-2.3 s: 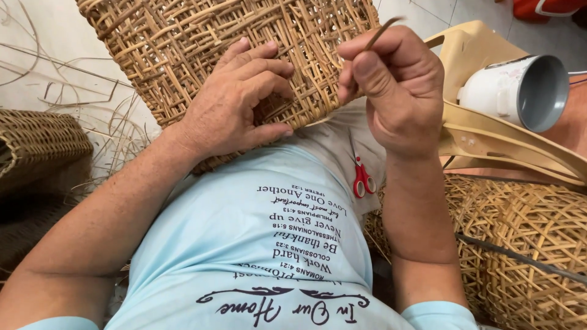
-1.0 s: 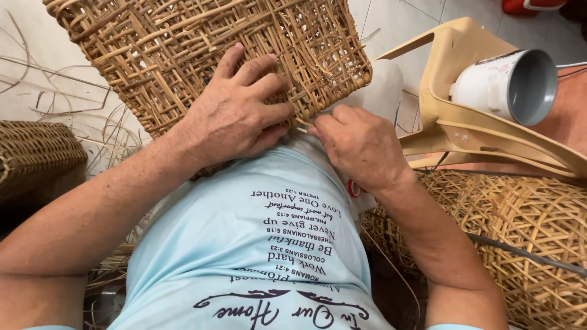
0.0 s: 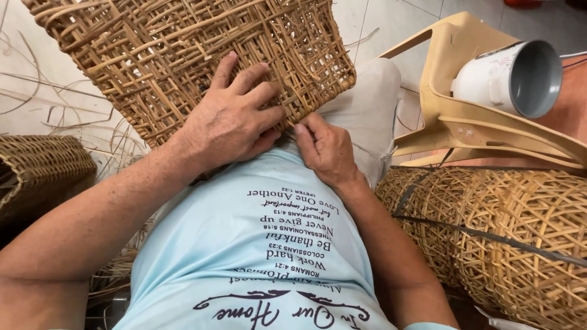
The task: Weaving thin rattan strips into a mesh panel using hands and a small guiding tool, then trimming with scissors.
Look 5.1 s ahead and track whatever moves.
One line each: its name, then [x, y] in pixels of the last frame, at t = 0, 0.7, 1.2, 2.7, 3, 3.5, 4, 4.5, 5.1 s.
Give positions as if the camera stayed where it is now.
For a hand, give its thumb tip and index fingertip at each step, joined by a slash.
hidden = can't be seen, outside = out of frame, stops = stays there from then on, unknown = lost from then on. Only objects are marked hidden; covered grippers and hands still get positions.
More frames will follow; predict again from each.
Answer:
woven rattan mesh panel: [194, 53] [191, 44] [229, 41] [213, 53] [208, 56] [204, 57] [198, 52] [195, 50] [205, 48]
thin rattan strip: [293, 134] [295, 132] [301, 144] [302, 140] [301, 136] [294, 128] [294, 133] [295, 135] [290, 119]
left hand: [273, 133]/[275, 113] [277, 135]/[277, 113] [287, 146]/[289, 137] [263, 132]/[270, 111] [268, 139]/[272, 119] [268, 140]/[270, 121] [265, 137]/[272, 118] [266, 138]/[268, 120] [281, 95]/[269, 95]
right hand: [298, 131]/[300, 136] [303, 139]/[298, 147] [312, 154]/[306, 163] [313, 140]/[315, 138] [304, 123]/[313, 128] [296, 118]/[307, 124] [303, 138]/[305, 142] [297, 146]/[304, 142] [294, 131]/[293, 112]

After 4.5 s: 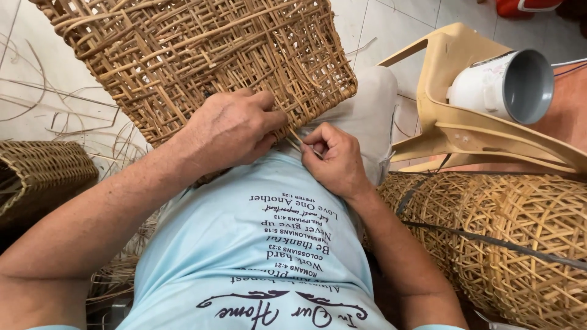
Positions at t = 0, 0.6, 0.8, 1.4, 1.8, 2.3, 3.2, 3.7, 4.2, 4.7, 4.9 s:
woven rattan mesh panel: [200, 55] [210, 53] [207, 57] [212, 61] [208, 58] [199, 60] [220, 59] [212, 60] stops
thin rattan strip: [297, 138] [292, 121] [271, 83] [258, 73] [246, 73] [254, 45] [230, 27] [253, 47] [273, 77] [277, 90] [268, 106]
left hand: [268, 140]/[270, 123] [283, 98]/[271, 99] [252, 26]/[246, 33] outside/[239, 31] outside/[221, 23] outside/[244, 12] outside/[222, 14] [240, 31]/[226, 25] [251, 104]/[248, 78] [248, 108]/[242, 96] [249, 107]/[243, 93]
right hand: [299, 149]/[305, 145] [297, 133]/[295, 115] [304, 123]/[290, 106] [276, 139]/[280, 109] [276, 138]/[279, 110] [276, 125]/[286, 119] [263, 66]/[238, 56] [266, 74]/[258, 57] [274, 77]/[265, 71] [266, 93]/[255, 86] [268, 103]/[256, 97]

